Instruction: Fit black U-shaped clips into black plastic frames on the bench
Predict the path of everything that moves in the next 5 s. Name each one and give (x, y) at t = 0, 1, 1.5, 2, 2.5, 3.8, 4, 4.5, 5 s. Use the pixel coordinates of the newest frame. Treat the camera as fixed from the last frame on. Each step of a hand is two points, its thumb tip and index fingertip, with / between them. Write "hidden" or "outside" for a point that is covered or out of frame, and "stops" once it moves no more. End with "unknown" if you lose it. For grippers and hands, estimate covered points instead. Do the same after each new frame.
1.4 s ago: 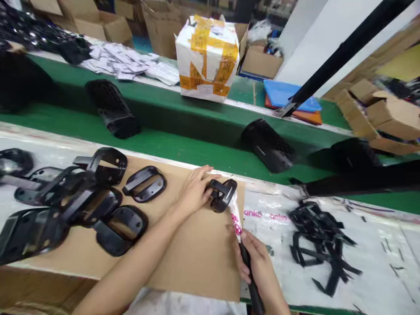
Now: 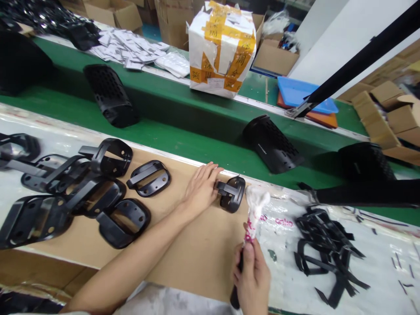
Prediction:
black plastic frame with fitted clip: (232, 194) (232, 204) (232, 209) (230, 202) (227, 212) (228, 194) stops
hammer with white-wrapped head: (248, 241) (242, 205) (254, 209) (243, 224) (250, 238) (242, 237) (243, 235) stops
right hand: (244, 238)/(234, 233) (221, 219)/(231, 206) (242, 211)/(242, 209) (228, 223)/(233, 230) (240, 235)/(238, 226) (237, 235)/(231, 229) (238, 233)/(231, 229) (240, 233)/(233, 235) (238, 234)/(233, 245)

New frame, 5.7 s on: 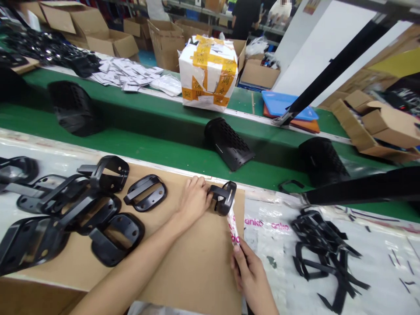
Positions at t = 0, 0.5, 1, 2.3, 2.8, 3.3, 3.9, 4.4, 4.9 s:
black plastic frame with fitted clip: (224, 198) (224, 200) (225, 198) hidden hidden (223, 207) (239, 209) (228, 215) (225, 199)
hammer with white-wrapped head: (236, 242) (234, 244) (256, 247) hidden (243, 217) (247, 226) (253, 223) (245, 229) hidden
right hand: (235, 244)/(226, 245) (232, 245)/(224, 249) (246, 245)/(238, 240) unknown

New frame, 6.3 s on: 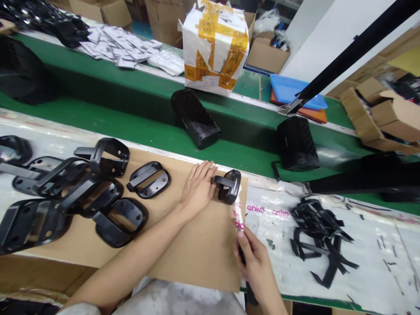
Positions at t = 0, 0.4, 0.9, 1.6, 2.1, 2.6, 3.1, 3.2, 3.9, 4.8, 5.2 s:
black plastic frame with fitted clip: (229, 186) (229, 187) (229, 189) (230, 193) (234, 201) (233, 206) (243, 190) (233, 184) (219, 205) (230, 212) (233, 197)
hammer with white-wrapped head: (241, 232) (245, 234) (252, 222) (254, 229) stops
right hand: (237, 230)/(229, 231) (239, 229)/(231, 231) (253, 216)/(250, 206) (239, 176)/(232, 173) (232, 183)/(228, 176) (230, 185)/(226, 179) (244, 175)/(242, 170) (238, 182)/(240, 166) (224, 191)/(219, 184) (228, 190)/(219, 184) (236, 181)/(230, 177)

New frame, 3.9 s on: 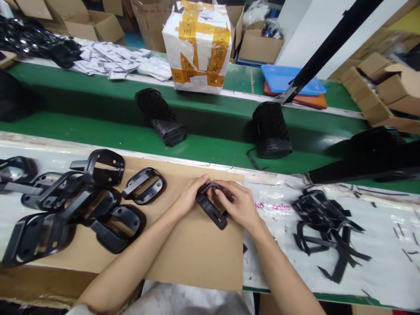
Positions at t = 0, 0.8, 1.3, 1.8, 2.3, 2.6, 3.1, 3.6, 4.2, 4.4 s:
black plastic frame with fitted clip: (213, 205) (223, 211) (226, 196) (222, 196) (220, 193) (215, 193) (206, 191) (174, 193) (52, 244) (153, 228)
left hand: (210, 174)/(211, 194) (217, 185)/(217, 205) (214, 185)/(216, 181) (236, 210)/(218, 179) (232, 202)/(216, 178) (226, 204)/(215, 177) (193, 173)/(212, 170) (175, 180)/(201, 158) (49, 225)/(83, 200) (153, 215)/(177, 206)
right hand: (217, 190)/(211, 184) (220, 189)/(211, 184) (228, 179)/(222, 175) (227, 182)/(219, 174) (223, 177)/(215, 177) (220, 181)/(216, 172) (246, 173)/(229, 178) (242, 175)/(229, 179) (230, 178)/(227, 181) (227, 195)/(225, 180)

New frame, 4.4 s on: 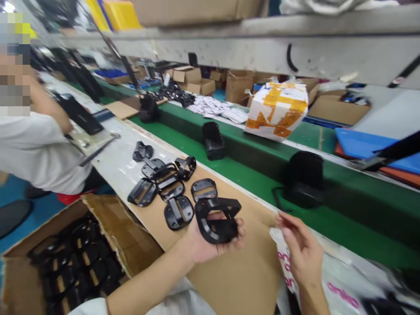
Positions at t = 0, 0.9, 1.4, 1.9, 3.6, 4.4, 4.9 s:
black plastic frame with fitted clip: (217, 220) (252, 294) (232, 314) outside (124, 151) (127, 154) (128, 155)
hammer with white-wrapped head: (287, 276) (287, 276) (287, 276) (287, 276) (287, 276) (293, 283) (297, 287)
black U-shaped clip: (278, 199) (278, 199) (278, 199) (278, 199) (278, 199) (278, 199) (252, 181)
left hand: (221, 210)/(236, 213) (256, 308)/(267, 266) unknown
right hand: (280, 228)/(278, 216) (273, 270)/(262, 286) unknown

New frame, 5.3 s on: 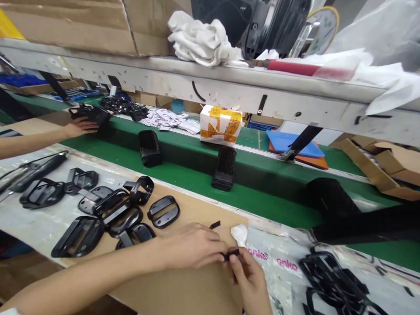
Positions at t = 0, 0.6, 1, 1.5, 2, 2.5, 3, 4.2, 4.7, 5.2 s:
black plastic frame: (163, 212) (190, 204) (223, 206) (220, 208) (220, 210) (223, 214) (231, 235) (252, 232) (250, 230) (248, 231)
black U-shaped clip: (223, 242) (246, 225) (229, 211) (223, 212) (223, 214) (220, 212) (233, 223) (243, 217) stops
left hand: (223, 258)/(225, 256) (186, 196)/(184, 199) (221, 200)/(223, 202) (216, 197)/(217, 203) (216, 197)/(215, 203) (222, 205)/(220, 203) (230, 213)/(229, 220) (237, 227)/(237, 230) (236, 225)/(237, 225) (236, 222)/(236, 223)
right hand: (232, 255)/(228, 255) (252, 238)/(243, 237) (235, 234)/(224, 223) (221, 226)/(212, 220) (221, 227)/(211, 217) (223, 229)/(214, 223) (238, 222)/(238, 211) (263, 225)/(259, 215) (257, 222)/(259, 211) unknown

